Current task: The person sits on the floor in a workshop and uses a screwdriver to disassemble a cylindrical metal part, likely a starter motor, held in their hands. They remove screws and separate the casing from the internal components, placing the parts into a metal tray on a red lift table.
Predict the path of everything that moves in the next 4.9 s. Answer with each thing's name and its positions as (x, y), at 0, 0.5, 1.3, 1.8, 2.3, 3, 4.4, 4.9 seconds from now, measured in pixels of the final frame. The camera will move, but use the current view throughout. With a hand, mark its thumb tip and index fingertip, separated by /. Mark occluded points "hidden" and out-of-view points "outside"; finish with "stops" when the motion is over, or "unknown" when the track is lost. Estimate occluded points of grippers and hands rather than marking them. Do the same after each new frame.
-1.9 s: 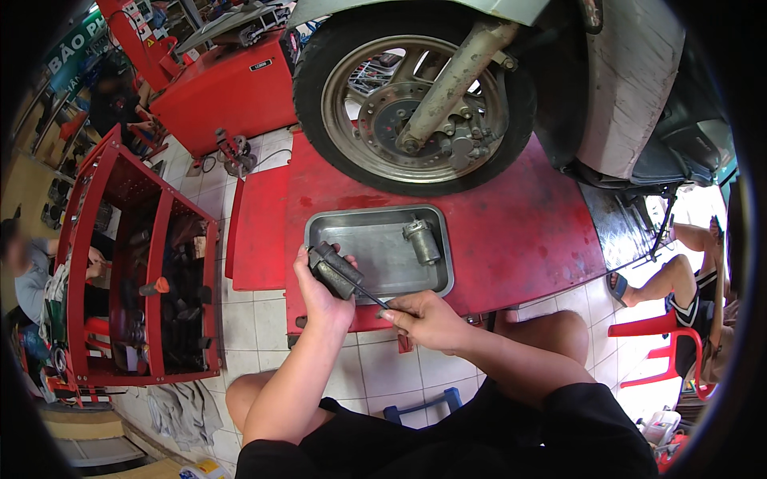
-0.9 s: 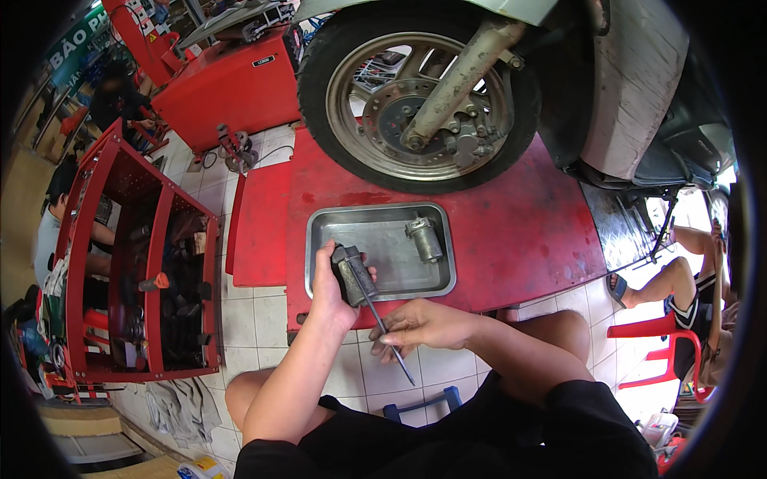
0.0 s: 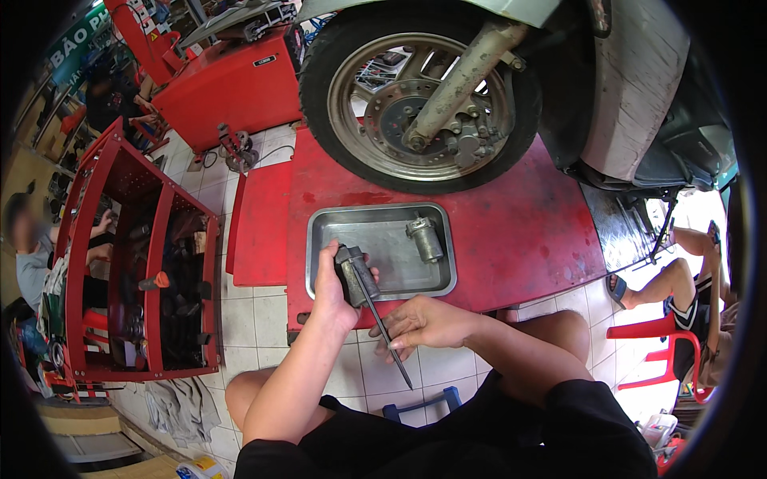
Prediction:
dark grey starter motor: (356, 275) (358, 277) (359, 278) (360, 279) (348, 281) (340, 290) stops
long black screwdriver shaft: (386, 335) (391, 331) (387, 331) (390, 334) (379, 332) (378, 360) stops
right hand: (387, 347)/(375, 337) (389, 348)/(380, 338) (387, 346)/(376, 335) (389, 348)/(382, 338) (380, 353)/(378, 342) (365, 359)/(359, 347) (368, 358)/(354, 339) (365, 350)/(353, 338)

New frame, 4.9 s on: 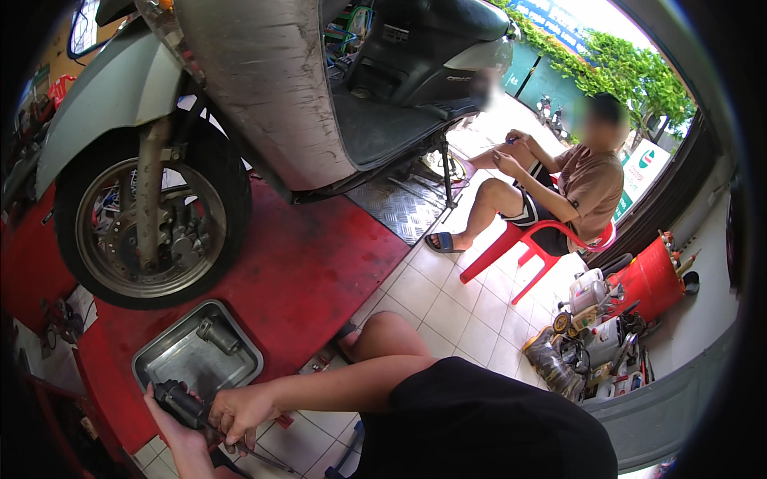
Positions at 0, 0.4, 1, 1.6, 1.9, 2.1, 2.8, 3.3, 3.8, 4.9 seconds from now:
dark grey starter motor: (181, 404) (177, 404) (181, 405) (188, 404) (186, 410) (182, 410) (170, 414) (163, 416) (169, 414) (159, 411)
long black screwdriver shaft: (246, 447) (238, 444) (239, 443) (238, 435) (237, 430) (242, 429) (250, 440) (229, 443) (238, 418) (228, 372)
left hand: (145, 381)/(170, 384) (142, 382)/(166, 385) (145, 381)/(167, 386) (151, 383)/(173, 385) (153, 389)/(177, 391) (145, 393)/(168, 395) (137, 398)/(158, 399) (133, 396)/(152, 395) (136, 394)/(154, 393) (124, 397)/(142, 394)
right hand: (229, 444)/(217, 439) (224, 443)/(211, 431) (223, 436)/(214, 432) (230, 435)/(223, 426) (234, 437)/(227, 423) (234, 435)/(229, 421) (237, 439)/(239, 438) (231, 448)/(233, 450) (218, 407)/(223, 410) (239, 381)/(232, 375)

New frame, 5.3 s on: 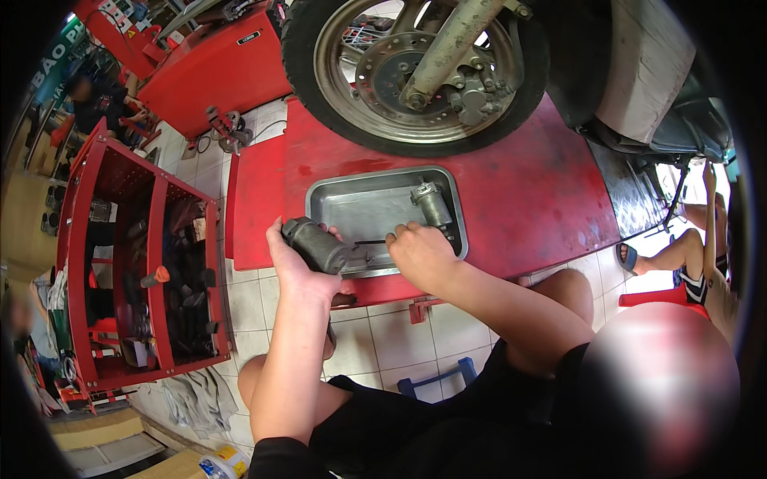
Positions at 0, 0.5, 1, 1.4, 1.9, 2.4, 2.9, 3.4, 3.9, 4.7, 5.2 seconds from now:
dark grey starter motor: (316, 245) (311, 250) (295, 249) (295, 252) (307, 247) (303, 250) (308, 247) (313, 245) (294, 250) (338, 255) (336, 255)
long black screwdriver shaft: (403, 241) (421, 251) (417, 249) (414, 247) (410, 245) (405, 240) (420, 242) (421, 249) (397, 243) (395, 245) (423, 241)
left hand: (279, 216)/(307, 224) (276, 223)/(303, 230) (270, 220)/(289, 223) (271, 222)/(293, 224) stops
right hand: (405, 254)/(402, 247) (432, 265)/(431, 261) (411, 278)/(410, 275) (412, 264)/(411, 261) (424, 256)/(419, 247) (412, 252)/(410, 243) (423, 255)/(424, 247) (428, 264)/(426, 255) (402, 254)/(402, 251) (415, 262)/(404, 249) (403, 259)/(406, 242)

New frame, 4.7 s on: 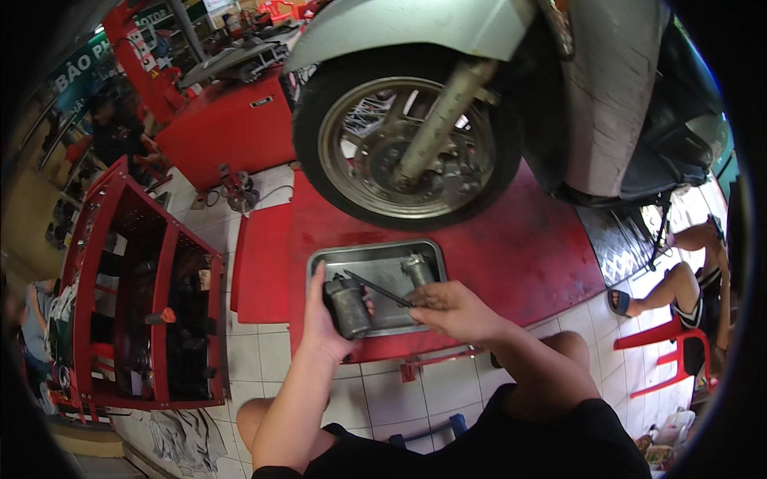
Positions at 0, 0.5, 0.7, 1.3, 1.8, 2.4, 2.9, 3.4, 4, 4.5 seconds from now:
dark grey starter motor: (346, 305) (344, 306) (354, 304) (373, 314) (370, 309) (334, 324) (328, 314) (330, 314) (330, 308) (328, 302)
long black screwdriver shaft: (395, 298) (420, 295) (401, 292) (413, 295) (408, 297) (388, 319) (397, 315) (398, 317) (400, 327) (393, 325)
left hand: (316, 263)/(356, 281) (304, 274)/(348, 278) (311, 276)/(353, 276) (324, 290)/(365, 286) (323, 288)/(355, 288) (288, 291)/(315, 301) (284, 280)/(308, 293) (292, 279)/(312, 295) (315, 276)/(316, 295) (311, 267)/(317, 286)
right hand: (412, 312)/(404, 302) (402, 310)/(405, 297) (386, 327)/(397, 307) (389, 342)/(403, 325) (383, 333)/(392, 323) (401, 329)/(401, 319) (411, 326)/(412, 315) (412, 328)/(413, 316) (409, 336)/(408, 334) (399, 325)/(404, 333)

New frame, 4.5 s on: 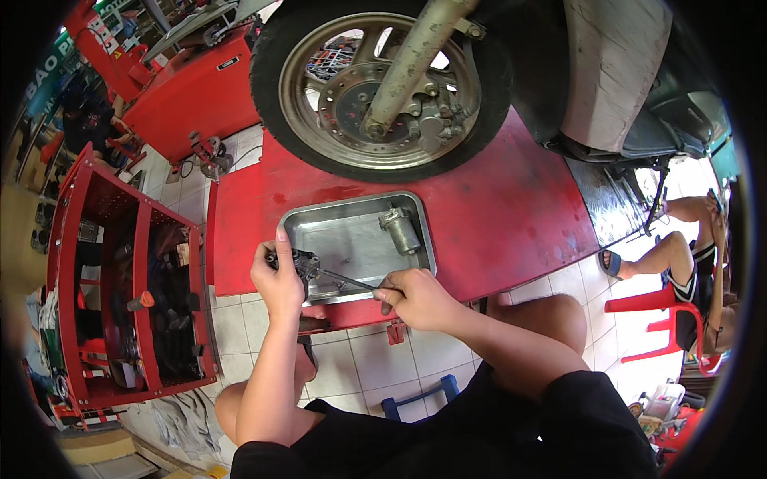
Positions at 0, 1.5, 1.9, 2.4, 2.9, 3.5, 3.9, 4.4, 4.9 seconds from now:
dark grey starter motor: (301, 267) (323, 277) (331, 282) (329, 283) (329, 283) (322, 276) (320, 274) (320, 273) (311, 281)
long black screwdriver shaft: (373, 289) (385, 337) (382, 360) (385, 354) (384, 355) (373, 322) (381, 308) (378, 308) (404, 284)
left hand: (279, 230)/(288, 250) (312, 237)/(312, 258) (328, 241)/(329, 262) (323, 240)/(328, 263) (325, 243)/(324, 261) (319, 234)/(308, 255) (319, 235)/(306, 253) (329, 241)/(312, 257) (283, 226)/(303, 252)
right hand: (379, 289)/(385, 297) (374, 345)/(359, 339) (387, 371)/(347, 347) (375, 366)/(358, 358) (372, 366)/(363, 349) (364, 318)/(360, 314) (376, 306)/(376, 304) (377, 311)/(377, 309) (404, 297)/(409, 292)

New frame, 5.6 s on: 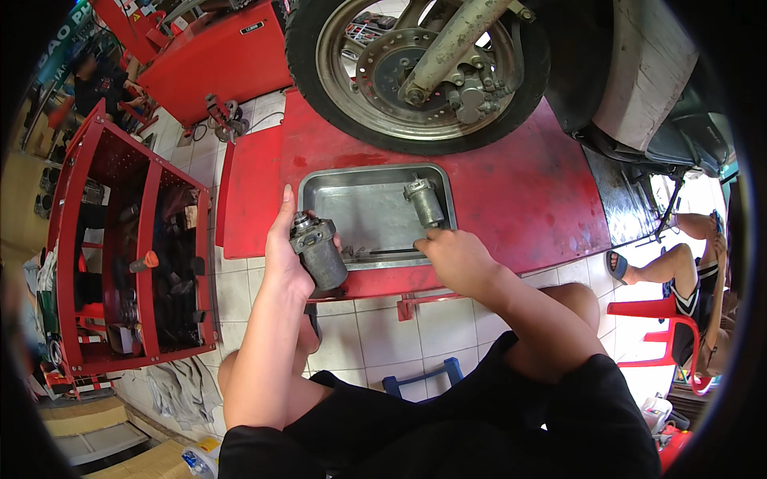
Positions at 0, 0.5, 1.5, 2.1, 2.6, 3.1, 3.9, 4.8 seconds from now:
dark grey starter motor: (318, 251) (322, 238) (298, 245) (295, 236) (289, 238) (312, 235) (324, 237) (291, 243)
long black screwdriver shaft: (417, 249) (407, 256) (376, 279) (372, 269) (376, 266) (380, 263) (375, 252) (377, 260)
left hand: (281, 186)/(309, 216) (291, 184)/(309, 211) (285, 203)/(292, 209) (277, 196)/(288, 199) (280, 187)/(294, 200) (295, 187)/(300, 217) (313, 194)/(313, 217) (256, 195)/(277, 214)
right hand: (440, 260)/(433, 254) (425, 263)/(427, 266) (386, 294)/(388, 295) (380, 273)/(388, 270) (377, 268)/(387, 257) (374, 271)/(386, 267) (361, 262)/(377, 270) (346, 267)/(356, 267)

